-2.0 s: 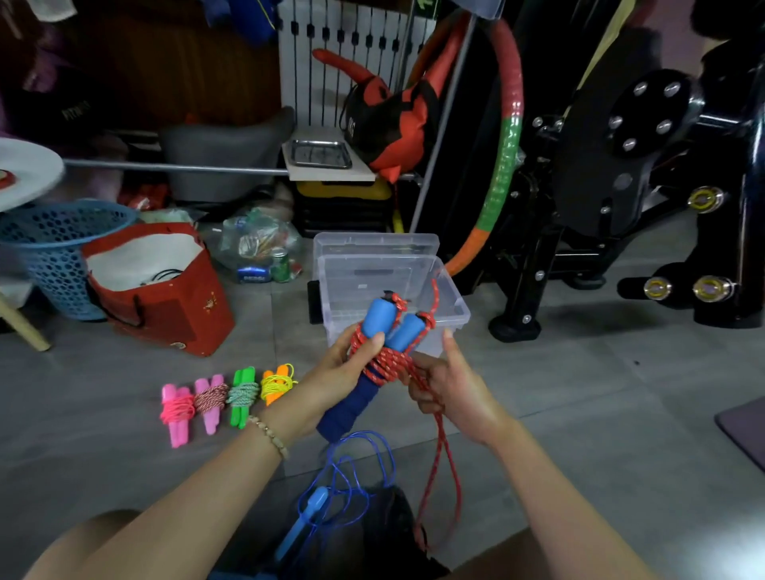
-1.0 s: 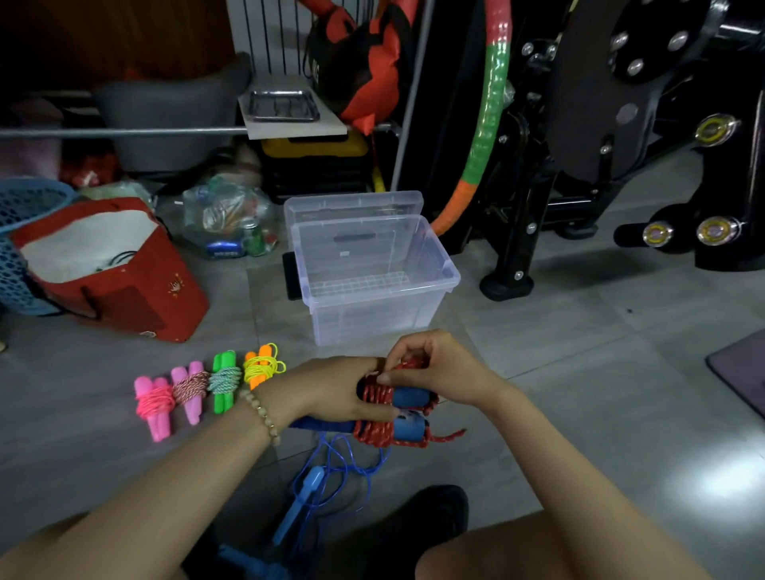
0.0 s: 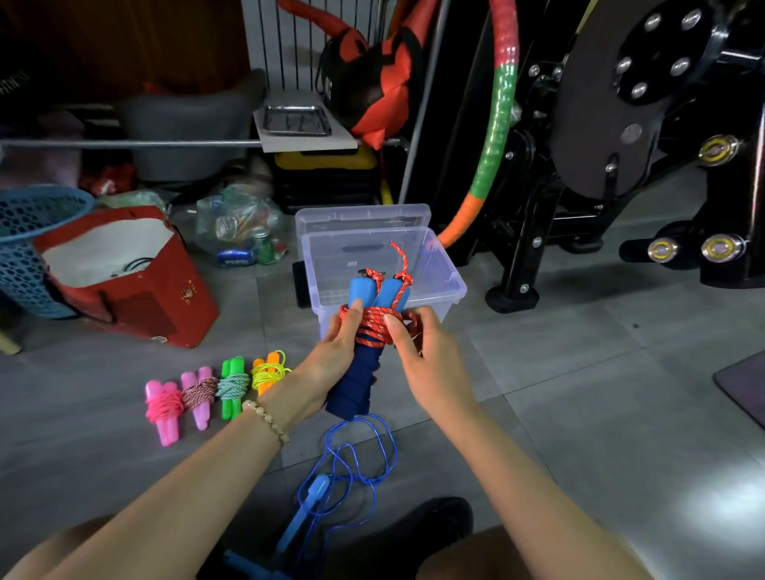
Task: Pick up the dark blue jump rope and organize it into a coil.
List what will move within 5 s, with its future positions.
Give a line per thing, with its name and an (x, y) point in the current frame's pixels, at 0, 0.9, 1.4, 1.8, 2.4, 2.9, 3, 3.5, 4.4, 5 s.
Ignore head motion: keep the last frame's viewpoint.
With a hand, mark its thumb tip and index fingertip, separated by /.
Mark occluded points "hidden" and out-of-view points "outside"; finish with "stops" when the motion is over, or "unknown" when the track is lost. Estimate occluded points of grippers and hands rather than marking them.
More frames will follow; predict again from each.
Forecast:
dark blue jump rope with red cord: (368, 341) (368, 348) (370, 350) (366, 351) (358, 357) (361, 361) (360, 365) (362, 362) (349, 355) (341, 341)
left hand: (361, 300)/(375, 318) (370, 303)/(398, 325) (378, 313)/(398, 332) (378, 310)/(395, 336) (373, 308)/(389, 343) (376, 319)/(386, 352) (377, 324)/(386, 353) (375, 320)/(391, 351) (364, 310)/(373, 332) (338, 297)/(366, 322)
right hand: (390, 314)/(395, 328) (380, 320)/(378, 305) (394, 316)/(395, 319) (398, 316)/(382, 303) (375, 329)/(373, 314) (386, 327)/(379, 317) (383, 333)/(375, 324) (377, 343)/(379, 338) (369, 337)/(371, 332) (379, 336)/(383, 341)

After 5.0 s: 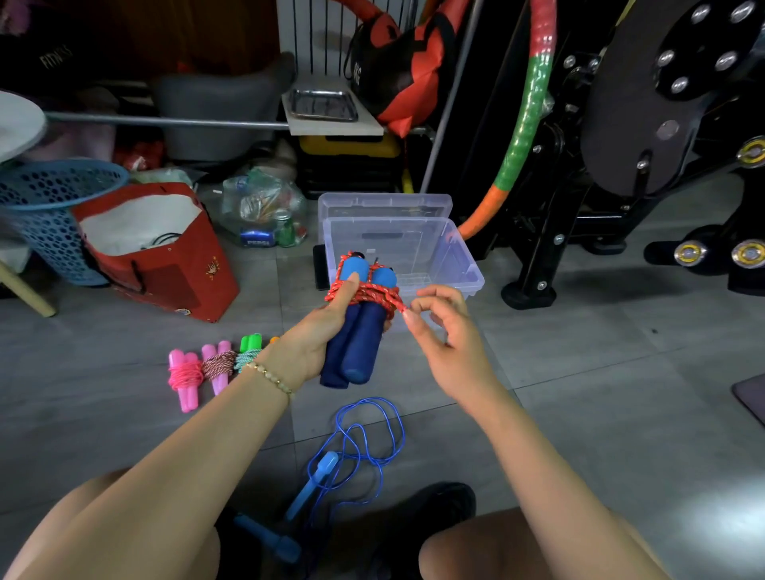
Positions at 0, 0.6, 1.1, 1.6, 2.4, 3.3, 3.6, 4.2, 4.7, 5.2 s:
dark blue jump rope with red cord: (363, 317) (367, 314) (384, 339) (380, 338) (366, 342) (370, 342) (373, 343) (372, 343) (378, 342) (371, 342)
left hand: (362, 275)/(388, 301) (362, 275)/(389, 300) (399, 300)/(413, 326) (393, 294)/(412, 319) (390, 303)/(397, 330) (388, 299)/(398, 332) (392, 303)/(398, 329) (390, 299)/(397, 322) (386, 295)/(400, 328) (377, 292)/(395, 326)
right hand: (401, 314)/(404, 319) (409, 316)/(426, 312) (423, 295)/(424, 300) (396, 315)/(398, 302) (391, 327)/(395, 330) (381, 333)/(385, 331) (399, 323)/(390, 321) (387, 325)/(394, 321) (388, 322)/(391, 313) (386, 325)/(378, 318)

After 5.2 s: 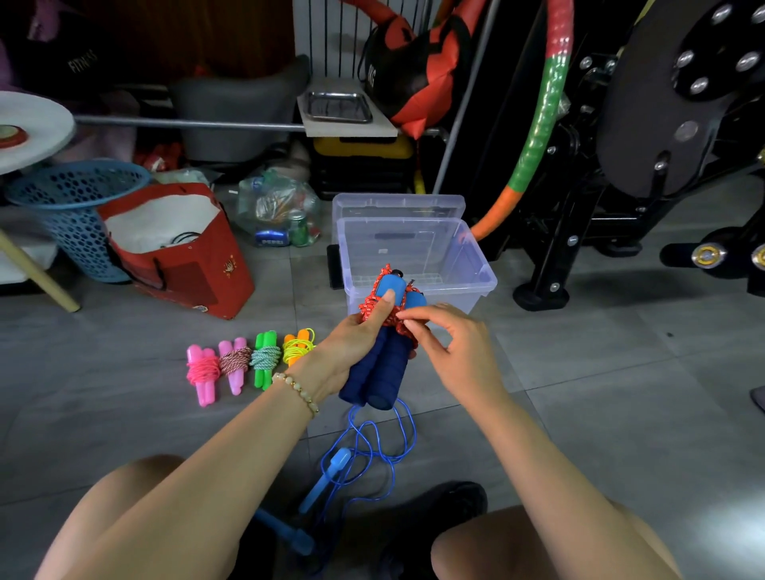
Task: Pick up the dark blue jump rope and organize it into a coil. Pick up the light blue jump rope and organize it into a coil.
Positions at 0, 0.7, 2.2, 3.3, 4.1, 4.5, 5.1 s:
dark blue jump rope with red cord: (390, 338) (388, 337) (322, 341) (322, 369) stops
light blue jump rope: (339, 464) (339, 464) (339, 464) (339, 464) (325, 491) (333, 473) (353, 419)
left hand: (396, 289)/(413, 323) (394, 293)/(404, 321) (309, 314)/(320, 329) (319, 408)/(310, 384) (290, 547)/(294, 513) (318, 491)/(313, 483) (355, 432)/(351, 436)
right hand: (405, 322)/(397, 315) (401, 317)/(410, 325) (325, 334)/(326, 327) (337, 392)/(340, 382) (305, 538)/(312, 531) (340, 464)/(339, 469) (358, 389)/(355, 398)

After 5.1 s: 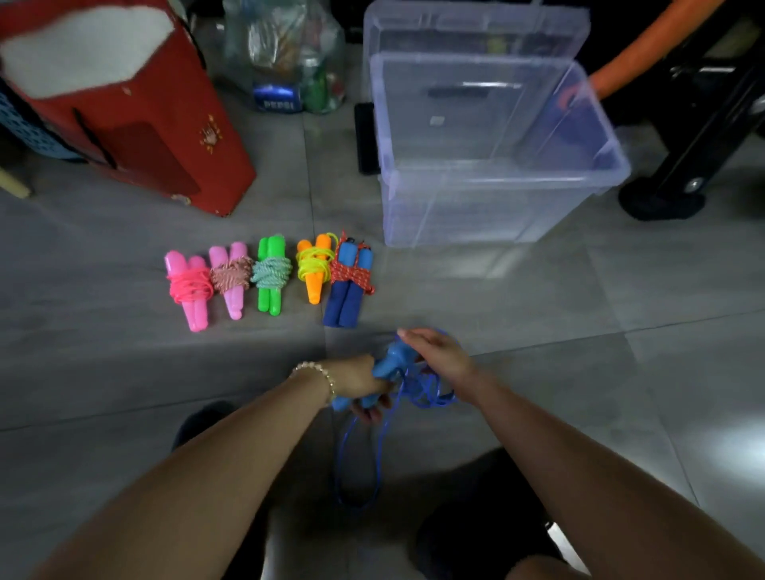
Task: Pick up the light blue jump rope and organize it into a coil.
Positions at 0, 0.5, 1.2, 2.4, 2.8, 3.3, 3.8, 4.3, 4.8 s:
light blue jump rope: (390, 371) (468, 196) (431, 292) (347, 313) hidden (442, 254) (481, 109) (218, 19) (447, 211)
left hand: (393, 388)/(386, 395) (494, 198)/(488, 213) (499, 285)/(463, 271) (404, 337)/(407, 345) unknown
right hand: (398, 330)/(394, 342) (533, 139)/(480, 175) (702, 217)/(651, 222) outside/(763, 147) unknown

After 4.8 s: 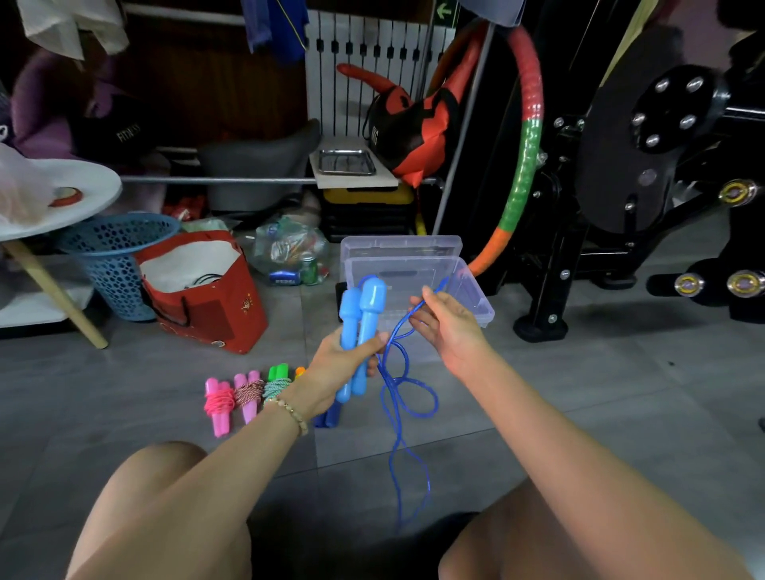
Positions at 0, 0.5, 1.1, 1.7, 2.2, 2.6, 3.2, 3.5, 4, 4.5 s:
light blue jump rope: (361, 335) (253, 331) (375, 336) (373, 325) (401, 340) (389, 335) (367, 321) (364, 317) (361, 316) (360, 304)
left hand: (385, 336)/(376, 338) (280, 327)/(270, 330) (408, 341)/(399, 337) (393, 317)/(393, 317) (423, 328)/(428, 328) (408, 332)/(414, 342) (387, 344)/(374, 331) (382, 343)/(369, 317) (379, 330)/(378, 336) (373, 318)/(365, 320)
right hand: (421, 290)/(423, 298) (505, 324)/(494, 316) (408, 303)/(409, 305) (427, 300)/(446, 309) (398, 288)/(395, 272) (376, 285)/(380, 274) (360, 282)/(366, 271) (354, 282)/(361, 270) (349, 291)/(356, 262) (358, 282)/(365, 263)

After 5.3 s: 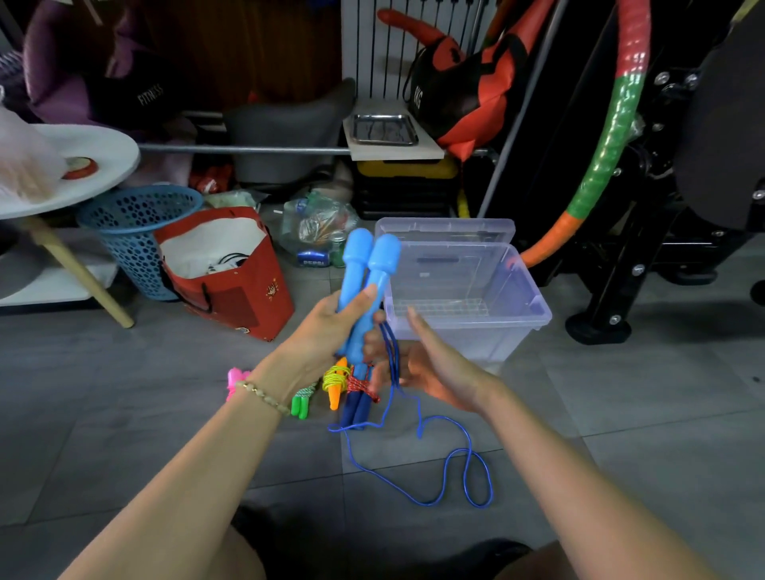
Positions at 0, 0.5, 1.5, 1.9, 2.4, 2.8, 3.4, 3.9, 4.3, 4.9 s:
light blue jump rope: (365, 297) (381, 330) (407, 360) (367, 311) (398, 368) (408, 392) (411, 354) (348, 312) (384, 354) (410, 405)
left hand: (376, 287)/(377, 302) (387, 344)/(372, 345) (418, 387)/(397, 388) (385, 324)/(365, 346) (402, 391)/(376, 366) (410, 416)/(391, 387) (422, 359)/(404, 383) (358, 298)/(359, 305) (390, 375)/(382, 334) (423, 424)/(417, 397)
right hand: (401, 310)/(360, 352) (421, 335)/(419, 339) (430, 326)/(397, 337) (398, 349)/(389, 363) (400, 360)/(405, 370) (409, 365)/(411, 362) (452, 305)/(389, 344) (404, 383)/(389, 376) (421, 355)/(425, 370) (402, 378)/(406, 376)

